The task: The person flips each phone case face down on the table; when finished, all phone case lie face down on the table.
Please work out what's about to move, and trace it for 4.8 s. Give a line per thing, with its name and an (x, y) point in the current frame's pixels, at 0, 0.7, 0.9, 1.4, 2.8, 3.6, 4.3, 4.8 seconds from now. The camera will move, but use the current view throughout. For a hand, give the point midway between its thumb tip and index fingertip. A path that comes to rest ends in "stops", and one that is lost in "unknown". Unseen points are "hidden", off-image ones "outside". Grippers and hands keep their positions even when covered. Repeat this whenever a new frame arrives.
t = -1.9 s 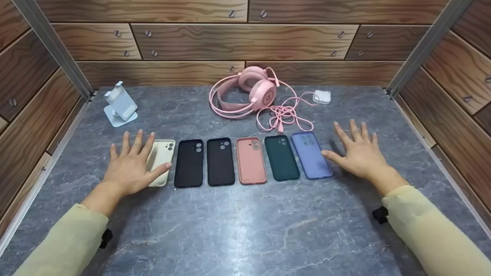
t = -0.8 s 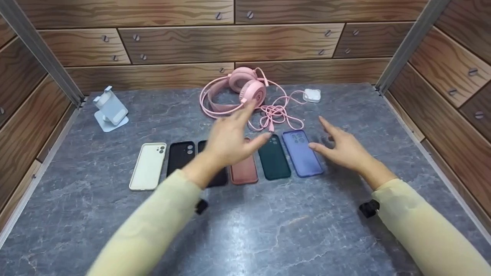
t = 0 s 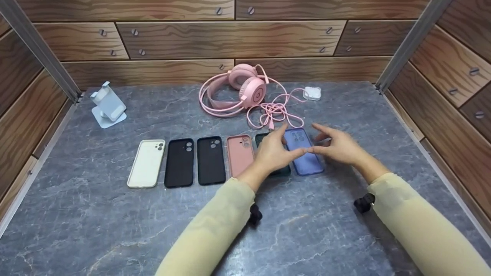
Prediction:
left hand: (301, 139) (300, 146) (299, 148) (297, 149) (298, 146) (300, 143) (304, 142) (305, 142)
right hand: (315, 140) (312, 147) (312, 147) (312, 147) (312, 149) (310, 150) (314, 140) (314, 136)

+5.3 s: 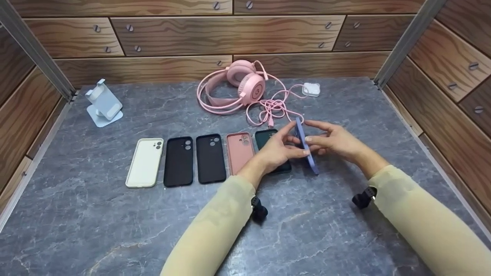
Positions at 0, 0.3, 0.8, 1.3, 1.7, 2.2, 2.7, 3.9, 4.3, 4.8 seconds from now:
right hand: (312, 134) (311, 135) (311, 134) (311, 133) (311, 132) (316, 131) (321, 126) (323, 140) (321, 140) (318, 140)

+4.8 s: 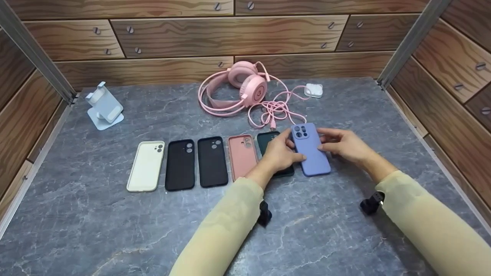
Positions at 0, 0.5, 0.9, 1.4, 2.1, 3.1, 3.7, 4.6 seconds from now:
left hand: (304, 146) (307, 150) (306, 149) (306, 149) (307, 150) (308, 148) (287, 136) (272, 149)
right hand: (322, 142) (323, 144) (323, 145) (324, 144) (324, 144) (324, 144) (319, 139) (292, 149)

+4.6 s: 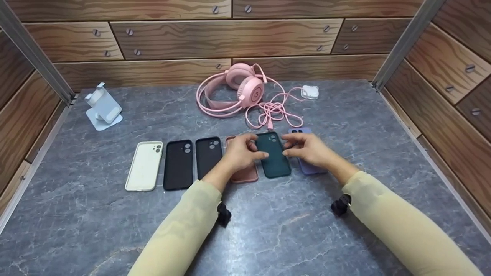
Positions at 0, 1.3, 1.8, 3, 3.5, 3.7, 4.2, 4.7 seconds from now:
left hand: (269, 149) (270, 152) (268, 151) (270, 143) (272, 142) (272, 142) (276, 143) (280, 144)
right hand: (288, 149) (286, 154) (287, 154) (286, 156) (286, 154) (285, 152) (284, 143) (283, 140)

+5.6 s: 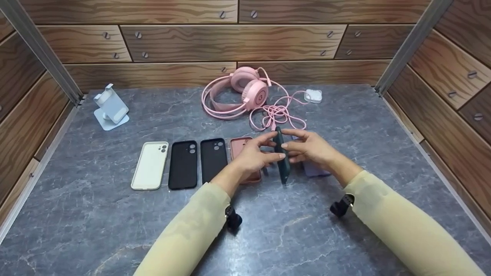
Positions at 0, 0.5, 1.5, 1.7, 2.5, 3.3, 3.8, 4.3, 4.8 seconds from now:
left hand: (288, 148) (289, 148) (285, 145) (284, 144) (279, 143) (278, 146) (277, 148) stops
right hand: (288, 142) (289, 142) (296, 136) (297, 136) (299, 143) (298, 146) (296, 147) stops

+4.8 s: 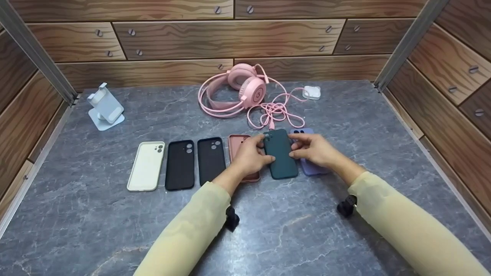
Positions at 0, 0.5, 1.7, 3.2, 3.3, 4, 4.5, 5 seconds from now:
left hand: (276, 149) (276, 150) (249, 139) (241, 153) stops
right hand: (295, 149) (295, 148) (283, 144) (259, 153) stops

